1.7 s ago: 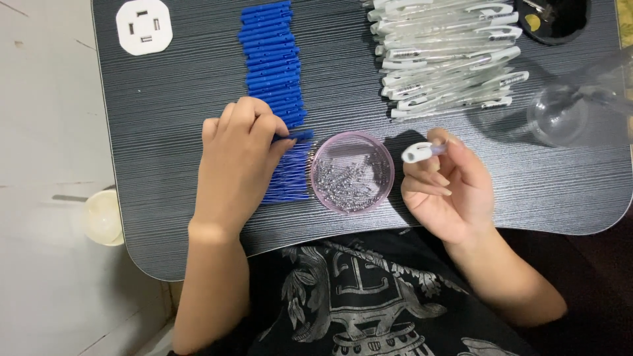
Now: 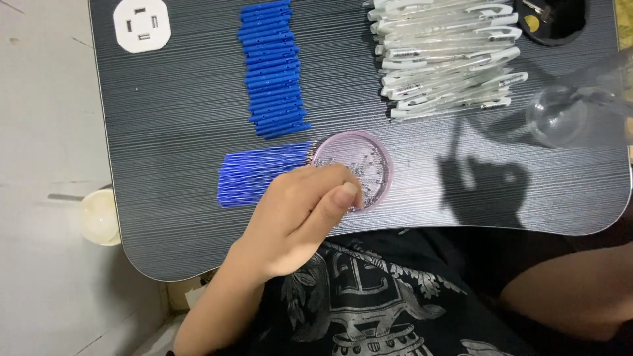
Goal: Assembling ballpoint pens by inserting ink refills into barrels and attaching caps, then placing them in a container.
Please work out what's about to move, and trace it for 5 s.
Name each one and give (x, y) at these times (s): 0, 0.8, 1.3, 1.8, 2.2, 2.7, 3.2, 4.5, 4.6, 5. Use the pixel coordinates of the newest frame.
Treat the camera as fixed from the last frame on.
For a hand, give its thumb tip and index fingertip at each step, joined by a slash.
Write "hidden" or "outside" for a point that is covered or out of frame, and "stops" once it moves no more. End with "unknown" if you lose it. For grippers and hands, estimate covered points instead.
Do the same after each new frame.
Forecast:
pile of clear pen barrels: (447, 57) (446, 61) (445, 66) (446, 89) stops
clear pen barrel with white clip: hidden hidden hidden hidden (460, 188) (496, 166) (479, 149) (474, 147) (462, 147) (442, 154)
blue ink refill: hidden hidden hidden hidden hidden hidden hidden (274, 150) (277, 148) (318, 167)
left hand: (345, 189)/(358, 211) (317, 160)/(326, 183) (324, 159)/(331, 182) (318, 158)/(322, 185) (344, 167)/(337, 174) (366, 178)/(346, 171) (365, 179)/(366, 176) (268, 155)/(261, 156) (266, 153)/(262, 157) (300, 170)/(289, 175)

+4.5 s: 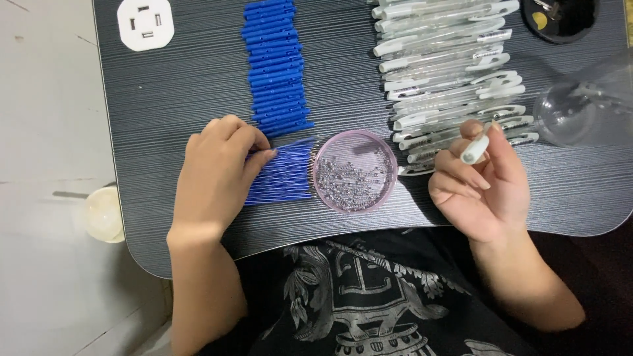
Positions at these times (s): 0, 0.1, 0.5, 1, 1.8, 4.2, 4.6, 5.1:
clear pen barrel with white clip: (480, 145) (467, 145) (446, 152) (457, 151) (448, 150) hidden hidden hidden
blue ink refill: (277, 147) (280, 146) (322, 164) (340, 167) hidden hidden hidden hidden
clear pen barrel with white clip: hidden hidden hidden hidden hidden (473, 152) (471, 153) (513, 160)
left hand: (271, 152)/(264, 153) (269, 150)/(265, 155) (303, 168)/(293, 172) (315, 171)/(303, 174) (283, 137)/(277, 134) (369, 212)/(380, 201) (356, 173)/(360, 170) (352, 163)/(356, 175)
right hand: (490, 129)/(479, 135) (489, 131)/(475, 137) (459, 149)/(454, 154) (465, 145)/(463, 154) (469, 140)/(457, 142) unknown

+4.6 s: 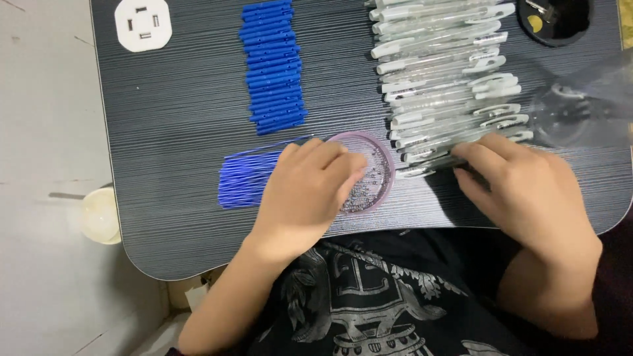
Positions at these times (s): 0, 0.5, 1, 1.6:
clear pen barrel with white clip: (469, 153) (511, 159) (481, 151) (456, 156)
left hand: (355, 173)/(358, 170) (350, 163)/(354, 175) (355, 181)/(356, 191) (358, 185)/(357, 193)
right hand: (463, 170)/(465, 156) (510, 154)/(533, 153) (511, 134)/(518, 137) (485, 139)/(488, 141)

